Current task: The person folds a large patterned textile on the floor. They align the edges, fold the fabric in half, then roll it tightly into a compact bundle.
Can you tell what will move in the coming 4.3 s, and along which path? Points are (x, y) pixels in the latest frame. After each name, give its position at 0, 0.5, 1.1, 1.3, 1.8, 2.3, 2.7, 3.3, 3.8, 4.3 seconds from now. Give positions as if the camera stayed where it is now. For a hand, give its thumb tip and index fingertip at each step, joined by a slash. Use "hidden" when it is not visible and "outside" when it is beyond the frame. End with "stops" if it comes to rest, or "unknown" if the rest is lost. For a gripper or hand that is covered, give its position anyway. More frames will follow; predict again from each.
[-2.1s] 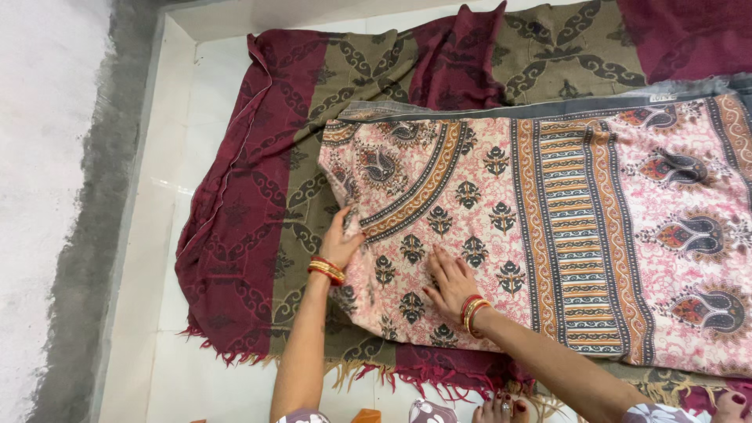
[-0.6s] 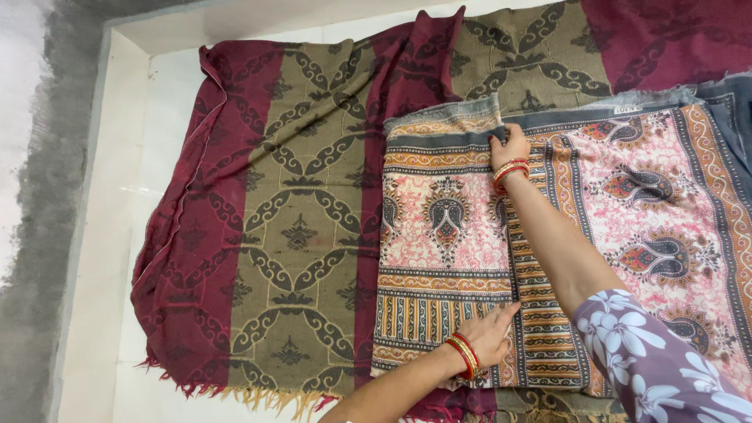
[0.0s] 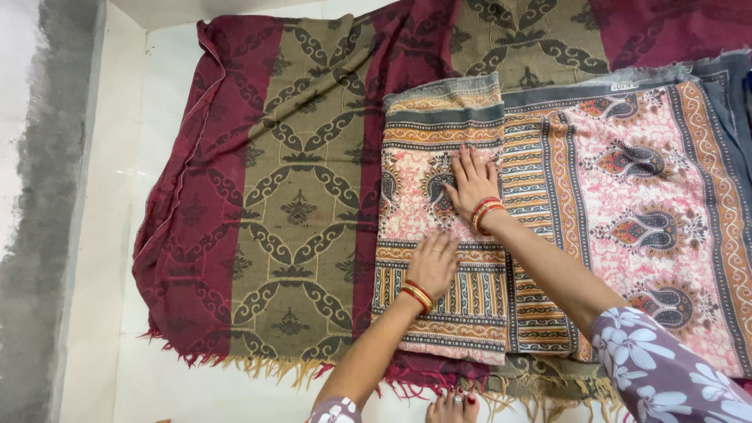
pink paisley patterned textile: (558, 223) (570, 234) (564, 234) (559, 232) (551, 234) (554, 238) (556, 236) (558, 236) (557, 237) (554, 230)
left hand: (456, 260)/(456, 239) (408, 278)/(394, 247) (408, 238)/(392, 235) (396, 227)/(380, 223) (393, 154)/(383, 156) (384, 140)/(377, 127) (372, 141)/(377, 136) (375, 145)/(373, 134) (369, 126)/(369, 123) (445, 114)/(446, 113)
right hand: (446, 183)/(456, 152) (461, 223)/(479, 191) (454, 236)/(475, 209) (454, 234)/(475, 206) (455, 245)/(473, 216) stops

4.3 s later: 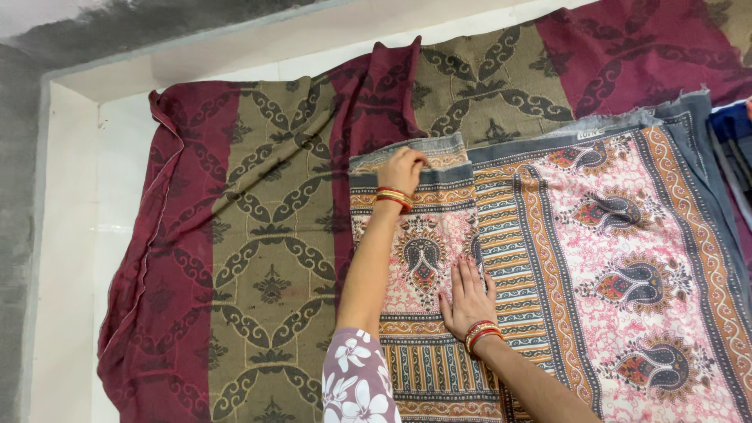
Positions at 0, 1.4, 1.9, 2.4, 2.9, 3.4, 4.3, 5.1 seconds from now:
pink paisley patterned textile: (543, 276) (542, 278) (543, 274) (545, 275) (544, 276) (544, 289) (549, 283) (559, 292)
left hand: (422, 162)/(424, 161) (469, 171)/(470, 163) (429, 267)/(426, 232) (392, 280)/(377, 254) (429, 303)/(420, 274) (469, 299)/(458, 276) (475, 208)/(488, 186) (483, 205)/(473, 166)
right hand: (444, 295)/(457, 264) (442, 297)/(456, 267) (446, 296)/(460, 265) (464, 296)/(471, 261) (460, 358)/(462, 316) (648, 348)/(652, 315) (530, 381)/(513, 351) (536, 387)/(517, 357)

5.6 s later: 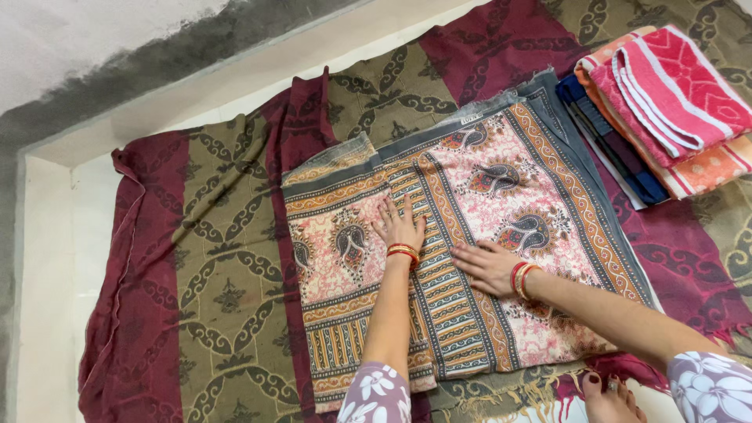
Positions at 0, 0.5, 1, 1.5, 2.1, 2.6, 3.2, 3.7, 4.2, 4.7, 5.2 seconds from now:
pink paisley patterned textile: (458, 247) (455, 252) (456, 253) (455, 248) (450, 251) (448, 250) (439, 256) (453, 262) (441, 256) (441, 262) (453, 257)
left hand: (423, 219)/(405, 195) (420, 207)/(404, 189) (426, 211)/(416, 188) (427, 211)/(417, 186) (424, 214)/(413, 189) (423, 213)/(412, 188) (437, 225)/(419, 203) (514, 318)/(507, 284) (528, 342)/(518, 299) (536, 348)/(521, 301) (531, 332)/(522, 298)
right hand: (471, 285)/(453, 259) (524, 150)/(518, 144) (529, 110)/(543, 115) (527, 102)/(527, 90) (494, 116)/(521, 92) (529, 165)/(540, 133) (571, 236)/(577, 203) (603, 284)/(607, 248) (544, 336)/(540, 296) (621, 289)/(645, 252) (599, 282)/(620, 271)

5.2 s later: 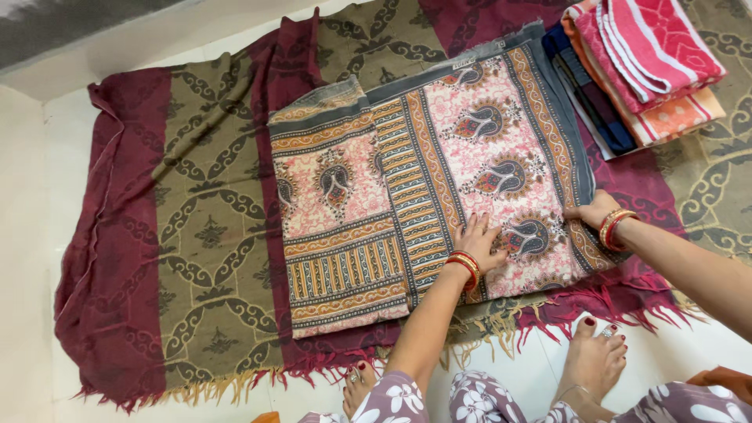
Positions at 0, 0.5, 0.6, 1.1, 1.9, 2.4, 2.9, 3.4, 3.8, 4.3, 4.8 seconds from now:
pink paisley patterned textile: (437, 190) (392, 205) (390, 204) (389, 201) (379, 202) (378, 197) (380, 196) (376, 198) (374, 197) (372, 200) (377, 202)
left hand: (502, 253)/(496, 226) (402, 207)/(410, 205) (412, 210)/(416, 207) (421, 202)/(414, 199) (401, 127)/(371, 107) (377, 138)/(361, 108) (392, 194)/(368, 160) (386, 204)/(365, 178) (406, 206)/(399, 184) (427, 215)/(417, 190) (456, 244)/(454, 220)
right hand: (565, 213)/(584, 206) (430, 262)/(429, 226) (427, 277)/(426, 230) (437, 289)/(423, 249) (431, 300)/(413, 253) (417, 292)/(409, 254) (446, 247)/(444, 239) (411, 307)/(404, 297) (434, 279)/(422, 266) (479, 306)/(452, 292) (456, 225)/(440, 205)

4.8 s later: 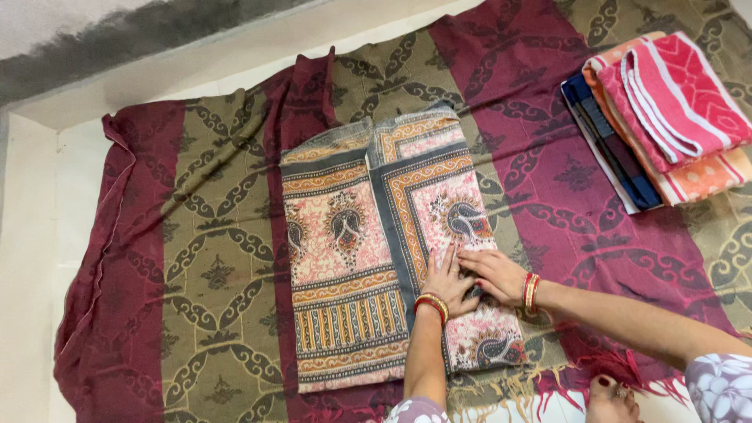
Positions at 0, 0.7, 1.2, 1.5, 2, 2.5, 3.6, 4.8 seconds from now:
right hand: (478, 284)/(462, 261) (445, 141)/(456, 149) (460, 83)/(459, 75) (455, 124)/(449, 119) (458, 72)/(461, 70) (450, 134)/(446, 133) (420, 195)/(421, 188) (444, 120)/(443, 120)

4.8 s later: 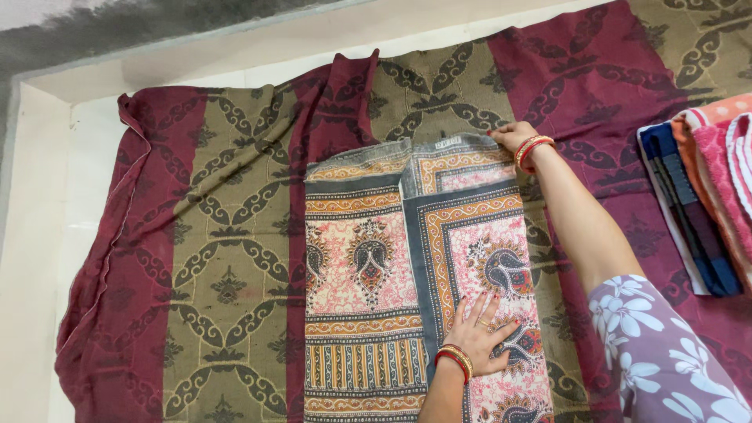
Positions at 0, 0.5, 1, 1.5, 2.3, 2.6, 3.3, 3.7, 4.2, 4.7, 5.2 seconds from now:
left hand: (508, 356)/(516, 323) (510, 356)/(516, 323) (512, 356)/(519, 324) (511, 356)/(520, 323) (513, 355)/(521, 323) (513, 355)/(523, 322) (501, 352)/(508, 326) (335, 195)/(332, 186) (323, 189)/(315, 185) (325, 177)/(322, 167) (402, 195)/(394, 164)
right hand: (492, 138)/(491, 137) (491, 143)/(497, 146) (522, 100)/(533, 88) (427, 174)/(396, 157) (434, 162)/(441, 144) (412, 136)/(408, 116) (418, 226)/(420, 196) (425, 227)/(431, 194) stops

